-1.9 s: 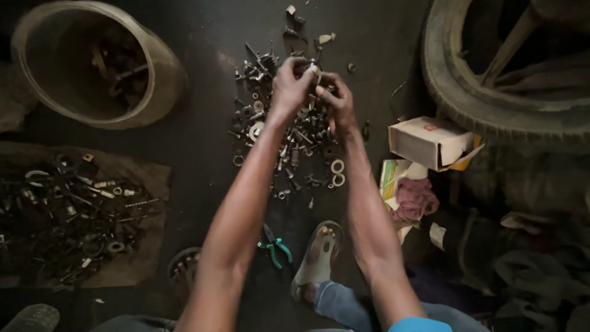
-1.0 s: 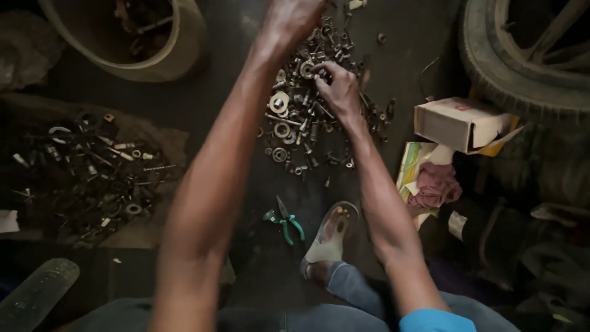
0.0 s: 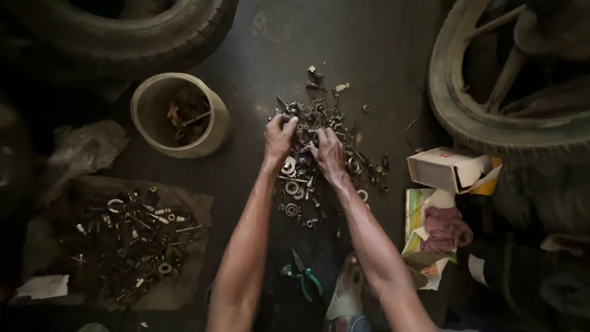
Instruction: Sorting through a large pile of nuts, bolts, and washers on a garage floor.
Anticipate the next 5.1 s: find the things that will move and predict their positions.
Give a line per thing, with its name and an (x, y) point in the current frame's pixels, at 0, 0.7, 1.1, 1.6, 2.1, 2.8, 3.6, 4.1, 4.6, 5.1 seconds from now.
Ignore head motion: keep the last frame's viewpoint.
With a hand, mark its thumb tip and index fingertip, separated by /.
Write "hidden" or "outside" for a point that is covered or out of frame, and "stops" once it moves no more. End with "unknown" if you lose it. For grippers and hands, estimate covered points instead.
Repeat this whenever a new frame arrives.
round slotted metal hub: hidden (304, 126) (310, 121) (299, 120) (292, 123) (303, 102) hidden hidden (198, 116) (198, 116)
left hand: (296, 117)/(294, 119) (293, 114)/(297, 112) (303, 117)/(298, 103) (299, 109)/(303, 113) (280, 106)/(294, 106) (319, 106)/(318, 97) (196, 115)/(197, 106) (258, 96)/(254, 97) (302, 134)/(305, 121) (299, 141)/(301, 130)
right hand: (310, 147)/(319, 131) (319, 116)/(314, 114) (322, 110)/(316, 113) (308, 112)/(301, 110) (322, 103)/(316, 94) (320, 98)/(318, 85) (366, 88)/(361, 84) (356, 120)/(353, 118) (332, 124)/(327, 106) (324, 134)/(325, 116)

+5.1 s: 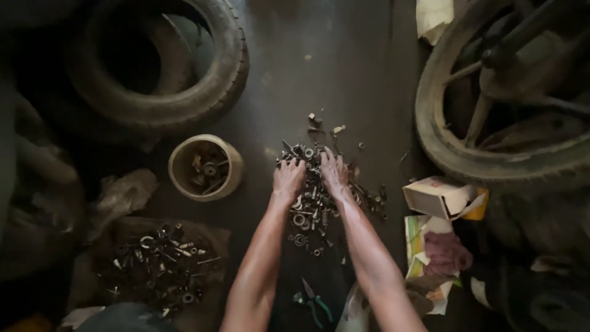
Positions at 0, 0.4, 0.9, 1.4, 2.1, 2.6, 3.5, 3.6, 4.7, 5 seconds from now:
left hand: (299, 179)/(300, 169) (299, 183)/(301, 175) (297, 178)/(299, 167) (290, 154)/(288, 152) (267, 159)/(262, 155) (270, 163)/(264, 157) (270, 170)/(270, 165) (269, 171)/(270, 165) (296, 163)/(301, 168) (292, 165)/(292, 168)
right hand: (322, 171)/(323, 155) (321, 164)/(323, 143) (318, 170)/(322, 151) (321, 161)/(321, 153) (298, 139)/(296, 128) (319, 153)/(322, 143) (324, 189)/(326, 169) (326, 185)/(329, 170) (300, 171)/(298, 154) (309, 161)/(307, 151)

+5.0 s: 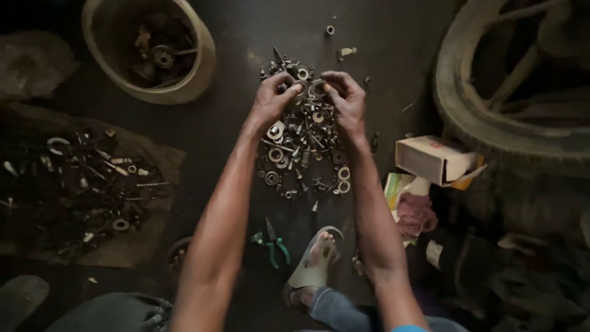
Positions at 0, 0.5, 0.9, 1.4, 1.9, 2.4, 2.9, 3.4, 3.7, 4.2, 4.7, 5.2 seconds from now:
wide silver washer with notched hole: (275, 131) (275, 131) (275, 131) (275, 131) (275, 131) (275, 131) (275, 131) (275, 131) (275, 131) (275, 131) (263, 108) (253, 111)
dull flat washer: hidden hidden hidden hidden (308, 74) (276, 90) hidden hidden hidden hidden hidden hidden
left hand: (299, 86)/(297, 90) (290, 83)/(290, 82) (276, 84)/(271, 87) (278, 94)/(271, 94) (281, 83)/(280, 79) (261, 62)/(272, 76) (274, 66)/(279, 83) (281, 107)/(274, 108) (279, 121)/(278, 112) (266, 127)/(272, 120) (265, 106)/(257, 103) (256, 110)/(261, 101)
right hand: (323, 85)/(322, 71) (332, 79)/(331, 70) (325, 91)/(325, 83) (314, 75)/(317, 58) (316, 73)/(315, 65) (284, 82)/(283, 75) (314, 89)/(310, 78) (331, 123)/(325, 102) (330, 119)/(324, 104) (331, 98)/(329, 101) (285, 124)/(287, 115) (298, 122)/(300, 117)

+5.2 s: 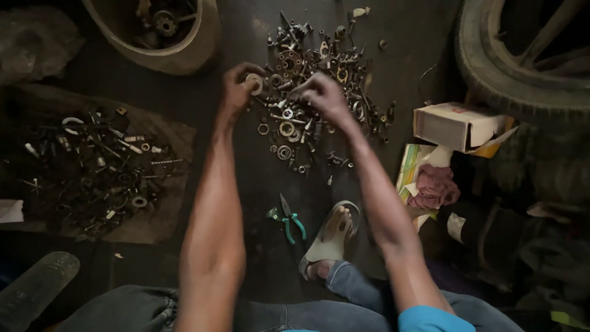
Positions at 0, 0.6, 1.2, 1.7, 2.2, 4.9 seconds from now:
large grey washer: hidden (359, 101) (358, 95) (308, 96) (292, 87) hidden
pale ring washer: (357, 144) (357, 144) (357, 144) (357, 144) (357, 144) (367, 132)
pale ring washer: (357, 158) (357, 158) (357, 158) (357, 158) (357, 158) (364, 138)
left hand: (257, 82)/(262, 73) (274, 71)/(274, 90) (297, 75)/(294, 91) (302, 69)/(316, 88) (296, 54)/(311, 65) unknown
right hand: (304, 95)/(305, 88) (350, 104)/(360, 98) (370, 87)/(364, 92) (315, 77)/(315, 74) (321, 57)/(313, 49) (366, 130)/(372, 121)

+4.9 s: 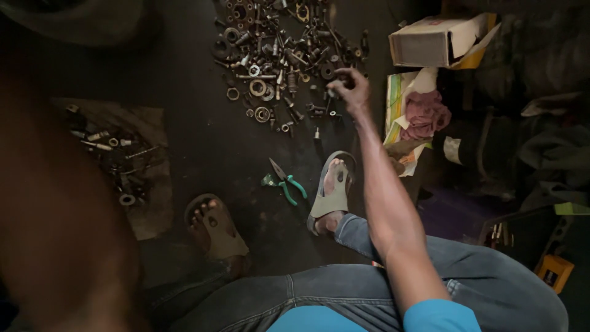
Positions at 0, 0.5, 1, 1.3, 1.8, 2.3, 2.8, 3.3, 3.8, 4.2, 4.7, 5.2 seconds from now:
pale ring washer: (334, 93) (338, 93) (344, 81) hidden hidden hidden hidden hidden hidden hidden hidden hidden
thick steel washer: (257, 88) (257, 88) (257, 88) hidden hidden hidden hidden hidden hidden hidden hidden (204, 39)
flat grey washer: (267, 93) (267, 93) (267, 93) (267, 93) (267, 93) (265, 85) (262, 75) hidden hidden hidden hidden (262, 56)
shiny splined washer: (254, 70) (254, 70) (254, 70) (254, 70) (254, 70) (254, 70) (254, 70) (254, 70) (254, 70) (239, 82) (253, 74) (269, 65)
right hand: (333, 84)/(337, 72) (339, 89)/(351, 87) (350, 68)/(346, 71) (334, 52)/(324, 61) (273, 91)/(275, 84) (283, 70)/(280, 68) (260, 66)/(265, 74) (253, 76)/(254, 62) (254, 69)/(256, 71) (240, 85)/(240, 77) (261, 47)/(258, 57) (284, 24)/(252, 22)

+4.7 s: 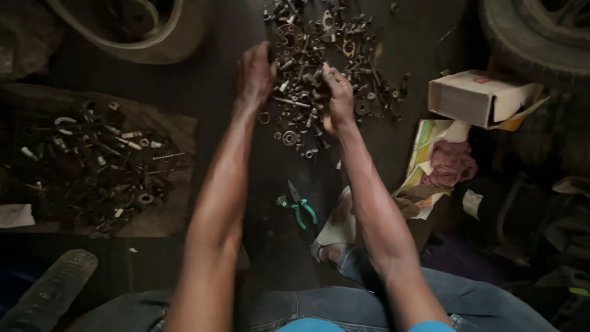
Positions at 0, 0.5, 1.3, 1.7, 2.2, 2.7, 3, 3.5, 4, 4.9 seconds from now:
pile of nuts, bolts and washers: (321, 66) (321, 66) (321, 66) (321, 66) (321, 66) (321, 66) (326, 48) (337, 43) (352, 63) (382, 111)
flat grey washer: hidden (325, 77) (313, 66) (302, 70) (243, 48) hidden hidden hidden hidden hidden
shiny splined washer: (311, 92) (332, 87) (313, 67) (302, 70) (243, 49) hidden hidden hidden hidden hidden
left hand: (276, 61)/(271, 52) (267, 38)/(268, 31) (274, 37)/(300, 40) (288, 42)/(309, 44) (232, 16)/(248, 32) (266, 36)/(266, 36) (278, 53)/(279, 26) (265, 59)/(264, 36) (280, 101)/(296, 75) (290, 84)/(294, 57)
right hand: (326, 69)/(321, 77) (356, 53)/(327, 46) (319, 63)/(320, 47) (310, 65)/(315, 46) (292, 83)/(285, 75) (298, 71)/(305, 48) (308, 103)/(308, 76) (311, 44)/(327, 15) (306, 122)/(313, 95) (297, 158)/(307, 131)

